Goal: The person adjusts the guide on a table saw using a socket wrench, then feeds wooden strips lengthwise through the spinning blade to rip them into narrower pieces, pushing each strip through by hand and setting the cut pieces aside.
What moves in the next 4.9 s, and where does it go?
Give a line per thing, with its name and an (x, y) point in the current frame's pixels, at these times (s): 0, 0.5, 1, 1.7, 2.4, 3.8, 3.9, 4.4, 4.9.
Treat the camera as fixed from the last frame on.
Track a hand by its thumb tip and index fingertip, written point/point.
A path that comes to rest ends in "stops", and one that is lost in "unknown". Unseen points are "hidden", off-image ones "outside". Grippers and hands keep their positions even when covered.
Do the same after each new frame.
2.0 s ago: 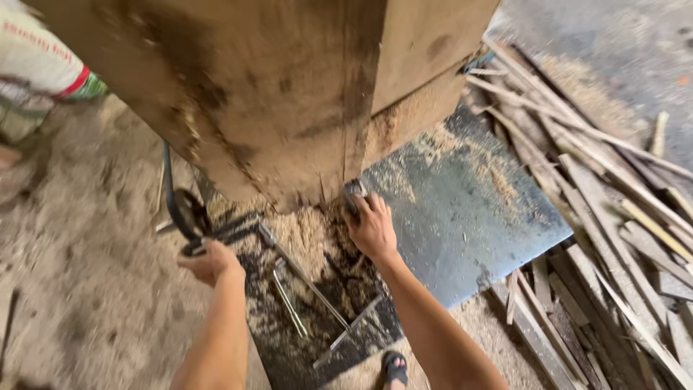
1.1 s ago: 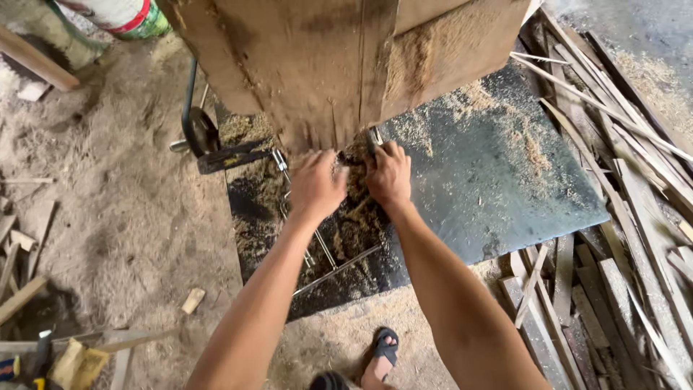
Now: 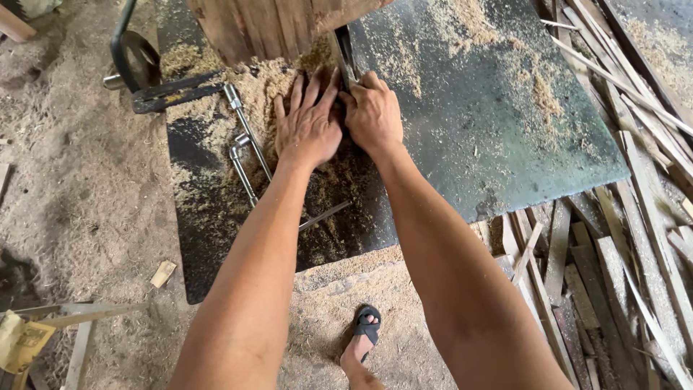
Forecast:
metal saw guide with slotted arm: (186, 91) (182, 87) (184, 87) (183, 87) (183, 89) (211, 101) (211, 101) (198, 106) (198, 99)
left hand: (329, 121)/(334, 70) (324, 114)/(330, 68) (326, 113)/(329, 74) (325, 107)/(329, 69) (327, 112)/(332, 76) (285, 168)/(254, 147) (306, 160)/(287, 128) (356, 131)/(341, 109) (361, 136)/(341, 111)
right hand: (341, 90)/(347, 85) (340, 84)/(347, 83) (341, 84)/(352, 62) (338, 84)/(347, 77) (342, 88)/(350, 84) (355, 130)/(371, 113) (355, 128)/(371, 107) (353, 122)/(353, 110) (357, 126)/(355, 110)

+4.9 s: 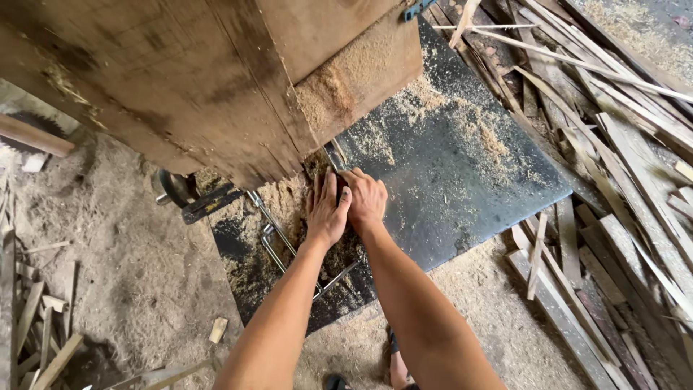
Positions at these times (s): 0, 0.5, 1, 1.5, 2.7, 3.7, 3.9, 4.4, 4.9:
T-handle socket wrench: (281, 236) (281, 236) (262, 250) (44, 261) (160, 152) (225, 153) (213, 145) (204, 138) (156, 127)
L-shaped socket wrench: (272, 251) (268, 245) (265, 239) (232, 262) (245, 262) hidden hidden hidden hidden
left hand: (349, 190)/(329, 169) (329, 200)/(315, 177) (294, 225)/(278, 224) (276, 213)/(281, 201) (295, 230)/(298, 241) (321, 198)/(353, 197) (324, 198)/(354, 199) (328, 198)/(355, 199) (336, 195)/(360, 198)
right hand: (343, 183)/(339, 169) (337, 202)/(339, 193) (331, 253)/(332, 249) (269, 179)/(283, 176) (310, 121)/(317, 124) (322, 118)/(333, 103) (311, 114)/(320, 102) (295, 117)/(326, 121) (268, 110)/(289, 110)

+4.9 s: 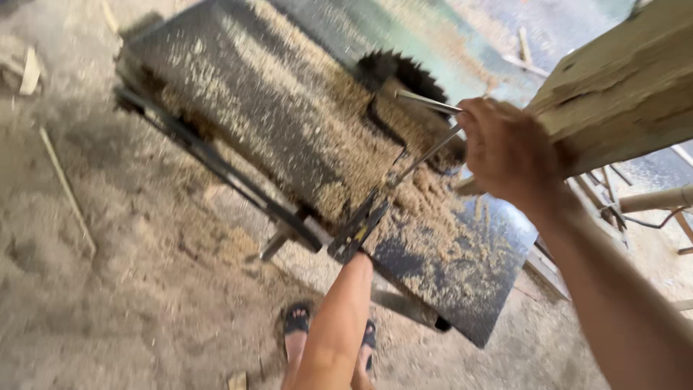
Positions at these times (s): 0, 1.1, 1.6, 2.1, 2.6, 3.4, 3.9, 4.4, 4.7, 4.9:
T-handle socket wrench: (430, 153) (440, 161) (432, 155) (423, 155) (391, 226) (387, 213) (384, 214) (379, 212) (370, 211) (384, 225)
L-shaped socket wrench: hidden hidden hidden hidden (367, 296) (375, 224) (363, 220) (377, 236) (372, 232) (374, 238)
left hand: (366, 187)/(392, 183) (371, 195)/(392, 194) (370, 195)/(389, 196) (368, 197)/(385, 199) (350, 256)/(358, 252) (362, 207)/(350, 192) (364, 203)/(329, 204) (362, 213)/(348, 214) (358, 214)/(336, 206) (357, 216)/(331, 211)
right hand: (452, 110)/(455, 107) (480, 148)/(507, 138) (425, 152)/(465, 148) (438, 107)/(459, 120) (463, 233)/(449, 247) (435, 253)/(434, 244) (417, 259)/(413, 252) (413, 248)/(415, 241) (408, 252)/(404, 245) (418, 266)/(417, 267)

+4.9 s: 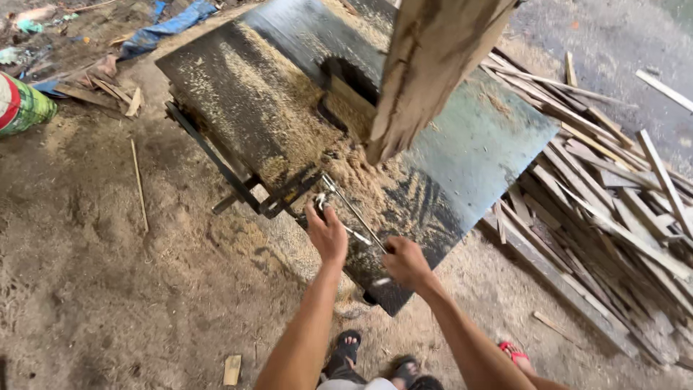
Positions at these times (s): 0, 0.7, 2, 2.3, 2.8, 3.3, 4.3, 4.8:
T-handle socket wrench: (357, 217) (604, 234) outside outside outside outside outside outside
L-shaped socket wrench: (344, 226) (562, 246) outside outside outside outside outside outside
left hand: (328, 204)/(307, 199) (529, 210)/(538, 222) outside outside outside outside outside outside
right hand: (387, 259)/(388, 261) (550, 268)/(539, 267) outside outside outside outside outside outside

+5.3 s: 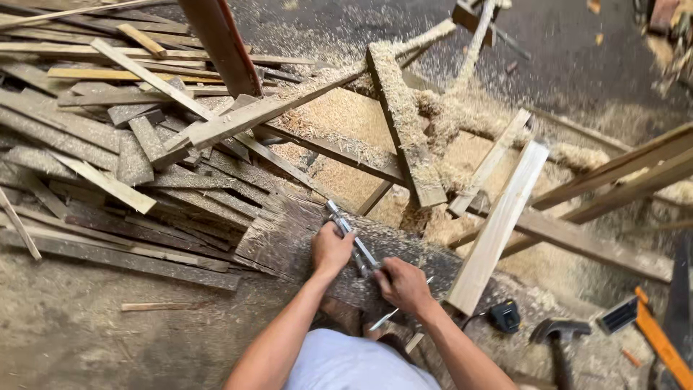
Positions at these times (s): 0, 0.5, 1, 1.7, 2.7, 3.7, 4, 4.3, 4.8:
T-handle socket wrench: (361, 247) (363, 261) (363, 261) (363, 261) hidden hidden hidden hidden hidden
thick brown wooden strip: (405, 125) (401, 125) (397, 198) (201, 245) (98, 233) outside outside hidden hidden
left hand: (354, 233)/(342, 237) (341, 255)/(330, 247) (383, 188)/(385, 184) (165, 236)/(214, 201) (54, 226)/(108, 219) outside unknown
right hand: (378, 269)/(385, 273) (403, 195)/(418, 168) (423, 255)/(401, 239) (270, 320)/(262, 264) (47, 288)/(43, 271) outside unknown

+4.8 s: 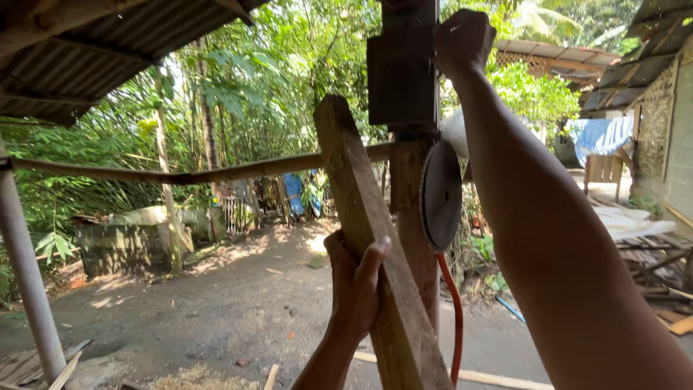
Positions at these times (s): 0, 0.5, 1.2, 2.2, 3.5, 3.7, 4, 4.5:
thick brown wooden strip: (379, 249) (279, 312) outside hidden outside hidden hidden outside
left hand: (384, 242)/(356, 233) (294, 335)/(269, 308) outside unknown
right hand: outside/(428, 5) (409, 166)/(402, 180) outside unknown

